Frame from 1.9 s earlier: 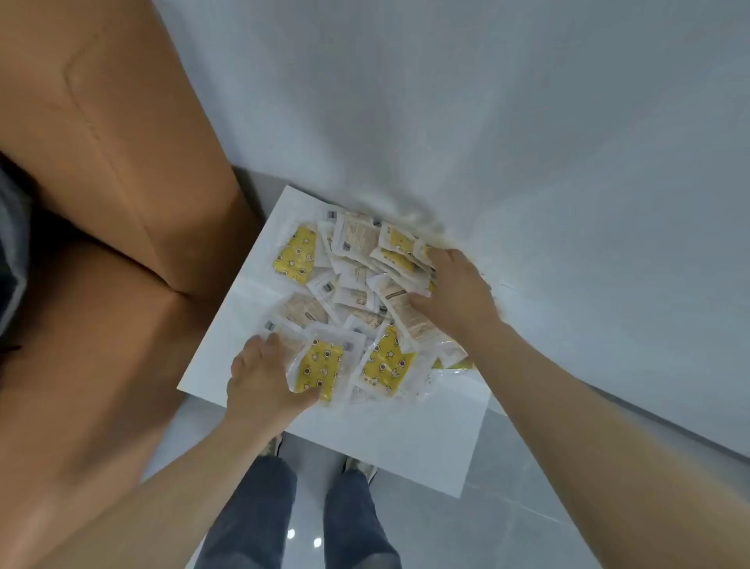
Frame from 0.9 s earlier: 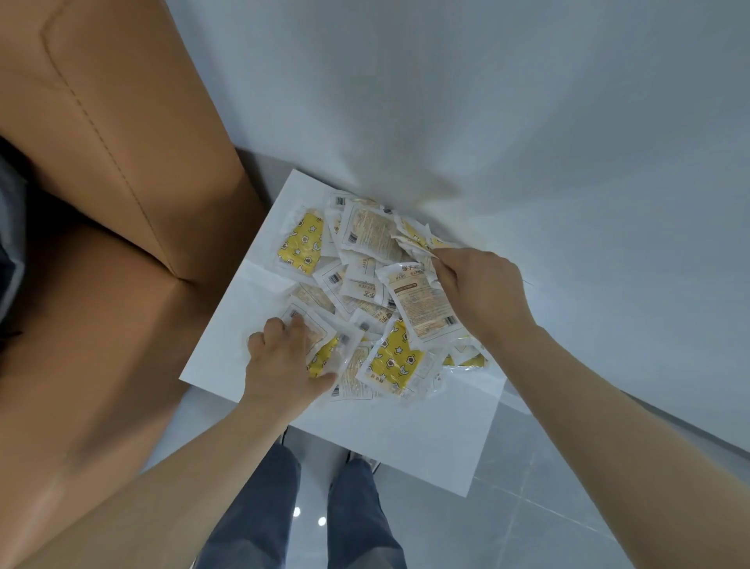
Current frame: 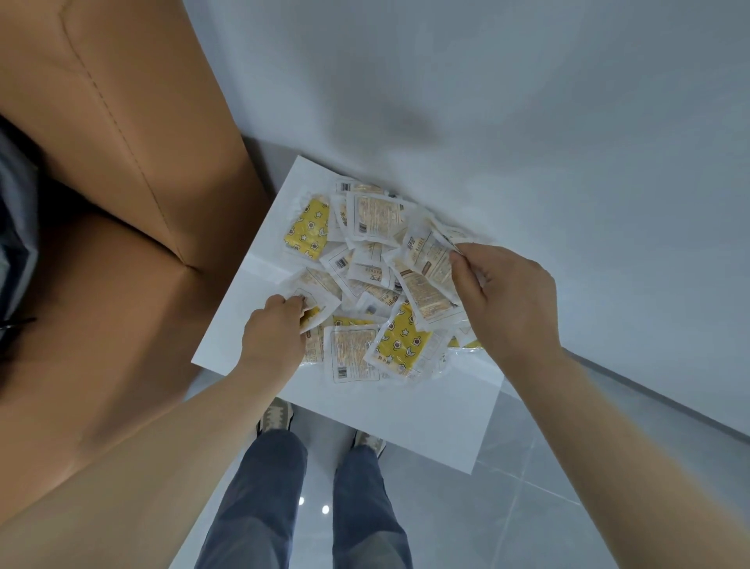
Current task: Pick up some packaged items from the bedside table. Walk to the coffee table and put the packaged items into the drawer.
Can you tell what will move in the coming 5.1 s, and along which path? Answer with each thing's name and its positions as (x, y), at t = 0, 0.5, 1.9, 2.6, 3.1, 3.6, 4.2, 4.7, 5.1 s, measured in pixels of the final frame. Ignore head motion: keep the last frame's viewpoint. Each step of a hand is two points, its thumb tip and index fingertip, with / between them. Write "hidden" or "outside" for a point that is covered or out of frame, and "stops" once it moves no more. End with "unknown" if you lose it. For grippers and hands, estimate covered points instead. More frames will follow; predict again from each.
small stack of yellow and white packets: (313, 305) (295, 310) hidden hidden hidden hidden hidden hidden hidden
fanned bunch of yellow and white packets: (443, 258) (454, 274) hidden hidden hidden hidden hidden hidden hidden
left hand: (305, 326)/(300, 306) (300, 335)/(300, 323) unknown
right hand: (463, 253)/(466, 281) (470, 270)/(483, 313) unknown

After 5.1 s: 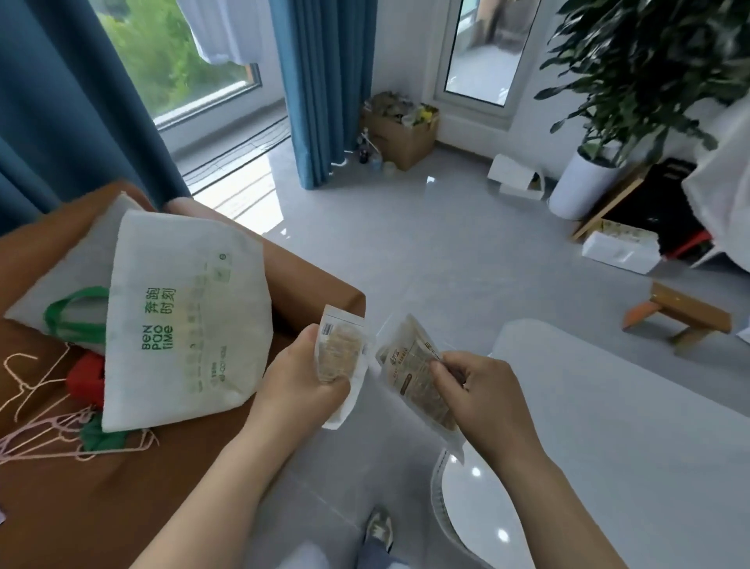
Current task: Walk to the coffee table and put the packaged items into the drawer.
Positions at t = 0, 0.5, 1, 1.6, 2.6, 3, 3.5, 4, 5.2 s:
small stack of yellow and white packets: (342, 355) (419, 229) (501, 181) (603, 163) (738, 176) outside outside outside outside
fanned bunch of yellow and white packets: (416, 377) (471, 252) (536, 211) (636, 179) (737, 185) outside outside outside outside
left hand: (342, 373)/(345, 346) (417, 237)/(419, 225) (493, 184)/(497, 175) (595, 161)/(600, 156) (737, 166)/outside outside outside outside outside
right hand: (435, 359)/(462, 394) (486, 242)/(499, 262) (553, 208)/(558, 221) (652, 185)/(666, 180) (749, 193)/(745, 188) outside outside outside outside

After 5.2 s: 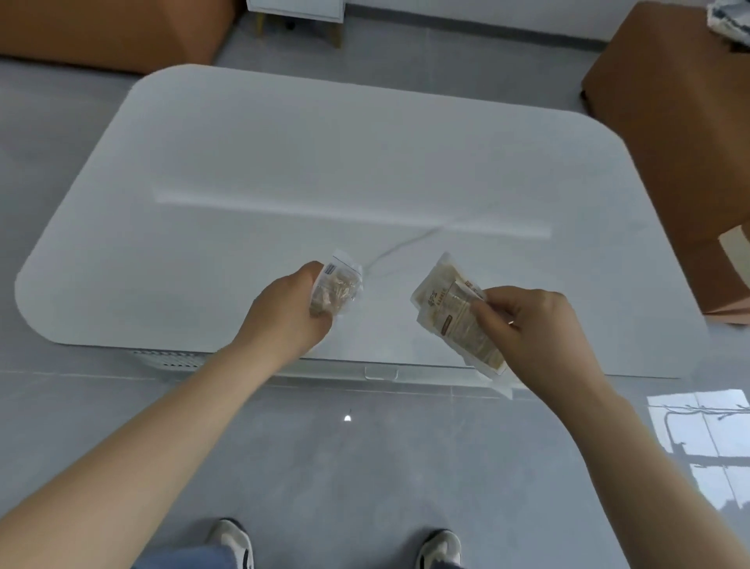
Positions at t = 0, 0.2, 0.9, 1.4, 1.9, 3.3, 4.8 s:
small stack of yellow and white packets: (336, 287) (347, 278) (335, 302) (326, 300) stops
fanned bunch of yellow and white packets: (459, 318) (438, 309) (435, 341) (451, 401) (459, 436) (420, 522) (470, 417)
white coffee table drawer: (380, 373) (380, 373) (380, 373) (380, 373) (373, 373) (368, 461) (374, 454)
left hand: (326, 309)/(329, 285) (328, 296)/(334, 279) (346, 338)/(338, 308) (368, 406)/(370, 377) (375, 413)/(373, 389) (329, 448)/(304, 475) (369, 448)/(352, 460)
right hand: (483, 302)/(504, 332) (460, 296)/(471, 322) (458, 324)/(463, 345) (474, 387)/(481, 394) (478, 420)/(485, 438) (441, 503)/(436, 508) (480, 406)/(477, 410)

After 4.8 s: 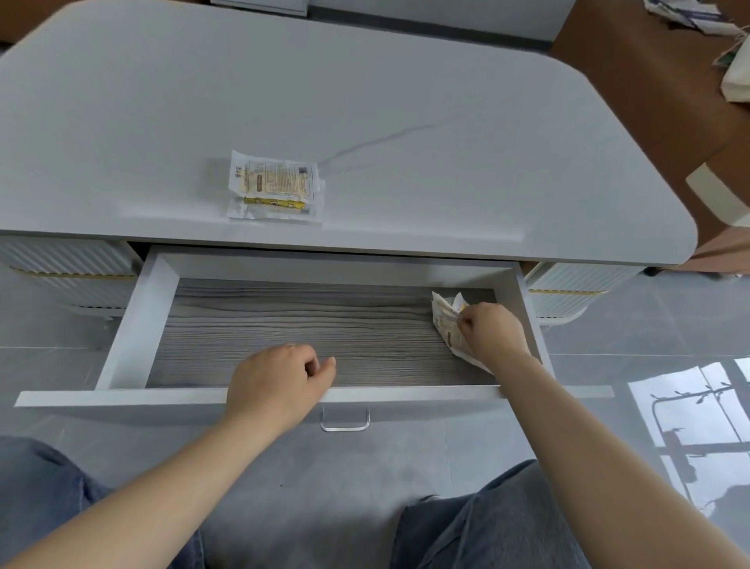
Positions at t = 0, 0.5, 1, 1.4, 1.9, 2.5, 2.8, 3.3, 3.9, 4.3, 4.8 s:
small stack of yellow and white packets: (275, 188) (275, 188) (275, 188) (275, 185) (294, 202) (334, 269) (348, 327) (367, 332) (353, 335) (357, 322) (357, 326)
fanned bunch of yellow and white packets: (456, 330) (434, 341) (447, 330) stops
left hand: (332, 349)/(312, 372) (331, 349)/(309, 374) (322, 281)/(314, 260) (333, 246)/(314, 172) (310, 257)/(303, 173) (287, 266)/(331, 239) (311, 338)/(344, 321) (342, 342)/(351, 336) (350, 337)/(346, 338) (360, 346)/(355, 333) (358, 346)/(355, 339)
right hand: (467, 316)/(464, 325) (437, 332)/(445, 327) (421, 338)/(425, 339) (425, 335)/(428, 339) (429, 337)/(429, 343) stops

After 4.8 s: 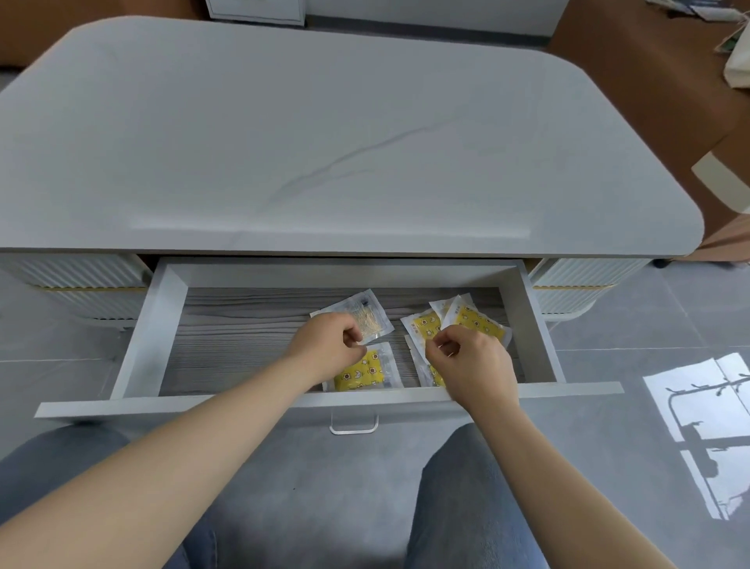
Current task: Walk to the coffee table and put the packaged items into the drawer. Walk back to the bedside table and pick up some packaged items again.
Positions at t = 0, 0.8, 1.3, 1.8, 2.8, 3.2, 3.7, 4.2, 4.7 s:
left hand: (364, 348)/(361, 341) (414, 270)/(411, 263) unknown
right hand: (432, 340)/(433, 348) (508, 252)/(504, 253) unknown

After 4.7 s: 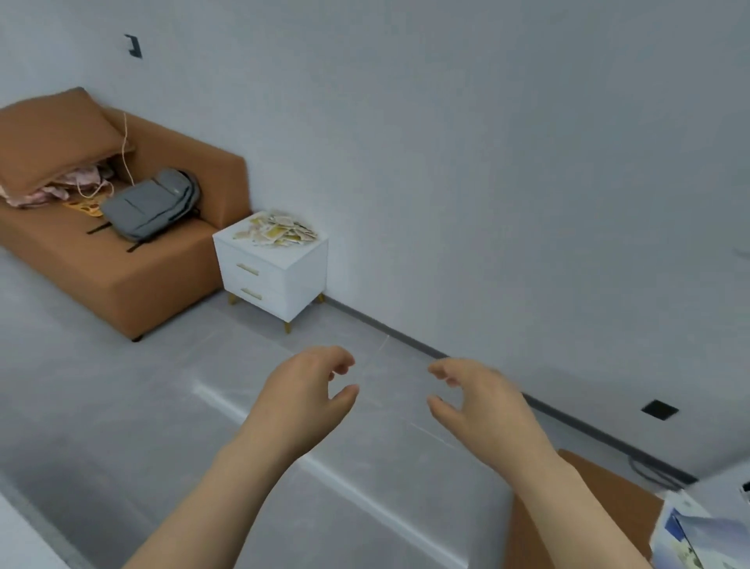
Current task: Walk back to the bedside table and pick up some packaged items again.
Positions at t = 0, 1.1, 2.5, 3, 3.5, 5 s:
left hand: (358, 380)/(358, 355) (235, 176)/(235, 170) (250, 150)/(252, 151) (249, 162)/(252, 163) (258, 190)/(263, 190) (269, 220)/(278, 214)
right hand: (430, 393)/(427, 360) (274, 177)/(274, 169) (276, 157)/(281, 157) (277, 172)/(284, 174) (288, 200)/(294, 201) (301, 208)/(301, 211)

